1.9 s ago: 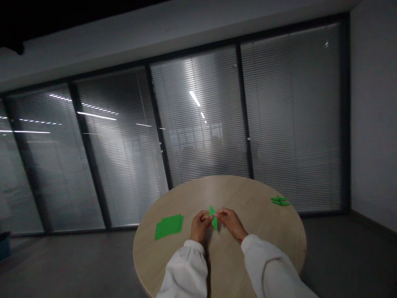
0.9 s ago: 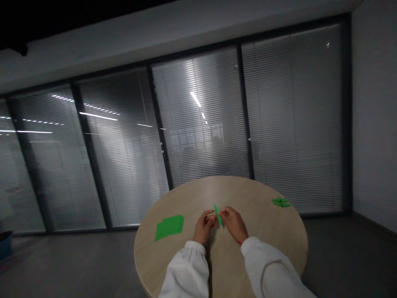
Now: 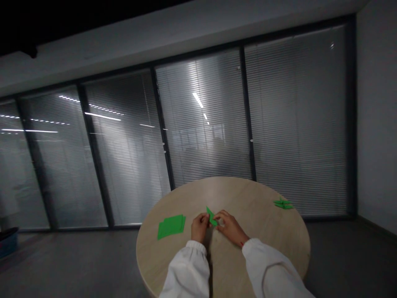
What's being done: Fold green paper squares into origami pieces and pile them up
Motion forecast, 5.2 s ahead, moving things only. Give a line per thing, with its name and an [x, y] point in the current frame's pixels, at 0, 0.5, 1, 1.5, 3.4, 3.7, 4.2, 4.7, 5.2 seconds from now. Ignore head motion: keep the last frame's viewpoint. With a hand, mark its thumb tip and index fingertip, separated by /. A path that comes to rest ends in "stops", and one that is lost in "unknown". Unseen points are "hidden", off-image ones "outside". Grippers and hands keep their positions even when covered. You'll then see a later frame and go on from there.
green folded origami paper: [212, 218] [219, 224] [217, 221] [216, 219] [216, 219] [216, 219] [216, 219] [214, 218] [211, 218]
right hand: [218, 227]/[213, 221] [221, 215]/[217, 217] [219, 215]/[220, 210] [217, 218]/[218, 221] [214, 225]/[215, 228] [214, 223]/[214, 226] [215, 222]/[215, 228] [215, 224]/[216, 226] [215, 226]/[216, 227]

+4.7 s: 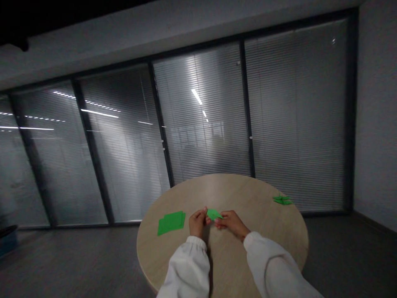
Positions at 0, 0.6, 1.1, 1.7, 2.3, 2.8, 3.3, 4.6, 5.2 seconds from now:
right hand: [215, 220]/[216, 222] [215, 222]/[216, 223] [215, 220]/[217, 223] [217, 217]/[217, 220] [217, 219]/[214, 210] [217, 217]/[213, 215] [217, 219]/[214, 219] stops

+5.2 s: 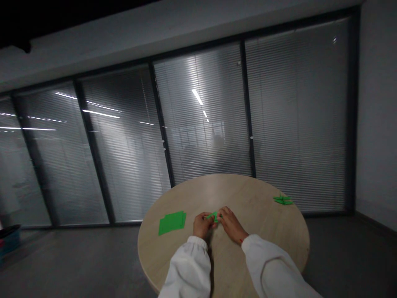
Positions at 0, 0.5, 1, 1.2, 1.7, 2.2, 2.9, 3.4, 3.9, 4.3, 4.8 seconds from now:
right hand: [220, 218]/[217, 220] [221, 219]/[218, 220] [219, 219]/[216, 218] [218, 218]/[216, 219] [220, 219]/[218, 219] [223, 219]/[219, 221] [223, 220]/[220, 221] [219, 219]/[221, 208] [217, 221]/[220, 210] stops

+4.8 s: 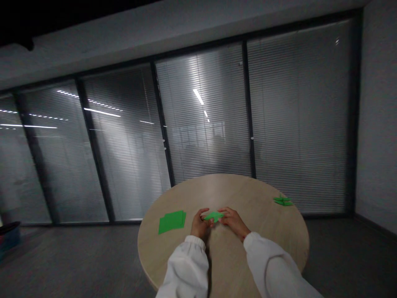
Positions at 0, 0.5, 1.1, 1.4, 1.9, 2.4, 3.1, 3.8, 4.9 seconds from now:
left hand: [216, 220]/[210, 210] [220, 221]/[217, 218] [219, 221]/[217, 223] [218, 220]/[217, 219] [215, 218]/[215, 217] [217, 219]/[217, 219] [216, 221]/[215, 214] stops
right hand: [218, 220]/[217, 212] [218, 214]/[215, 214] [219, 217]/[215, 217] [219, 216]/[216, 218] [218, 216]/[213, 218] [220, 218]/[216, 219] [220, 218]/[218, 220] [219, 219]/[216, 220] [215, 215]/[214, 217]

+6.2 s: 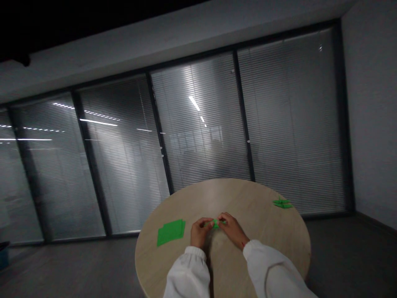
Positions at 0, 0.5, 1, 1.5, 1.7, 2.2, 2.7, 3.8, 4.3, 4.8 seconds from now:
left hand: [215, 223]/[213, 222] [215, 223]/[214, 216] [216, 223]/[212, 217] [214, 223]/[215, 219] [213, 221]/[214, 219] [212, 220]/[213, 221] [212, 220]/[213, 223] [219, 227]/[216, 213] [217, 227]/[220, 225] [216, 225]/[216, 222]

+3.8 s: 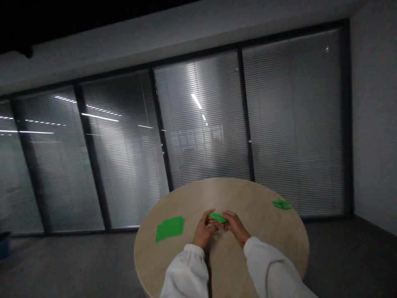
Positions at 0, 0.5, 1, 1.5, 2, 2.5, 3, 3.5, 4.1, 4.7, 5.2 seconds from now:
green folded origami paper: [218, 218] [217, 224] [212, 220] [215, 224] [216, 226] [215, 226] [214, 226] [212, 224] [214, 222] [214, 223] [215, 225]
left hand: [218, 225]/[215, 211] [216, 225]/[219, 223] [215, 223]/[215, 219] [217, 223]/[216, 222] [217, 222]/[216, 223] [217, 223]/[216, 226] [218, 226]/[217, 226] [213, 220]/[213, 221] stops
right hand: [221, 215]/[221, 218] [220, 220]/[219, 226] [215, 219]/[215, 220] [217, 219]/[216, 222] [218, 221]/[215, 222] [218, 222]/[215, 225] [218, 222]/[215, 225] [221, 224]/[208, 221] [217, 219]/[215, 220] [217, 218]/[215, 221] [218, 221]/[215, 224]

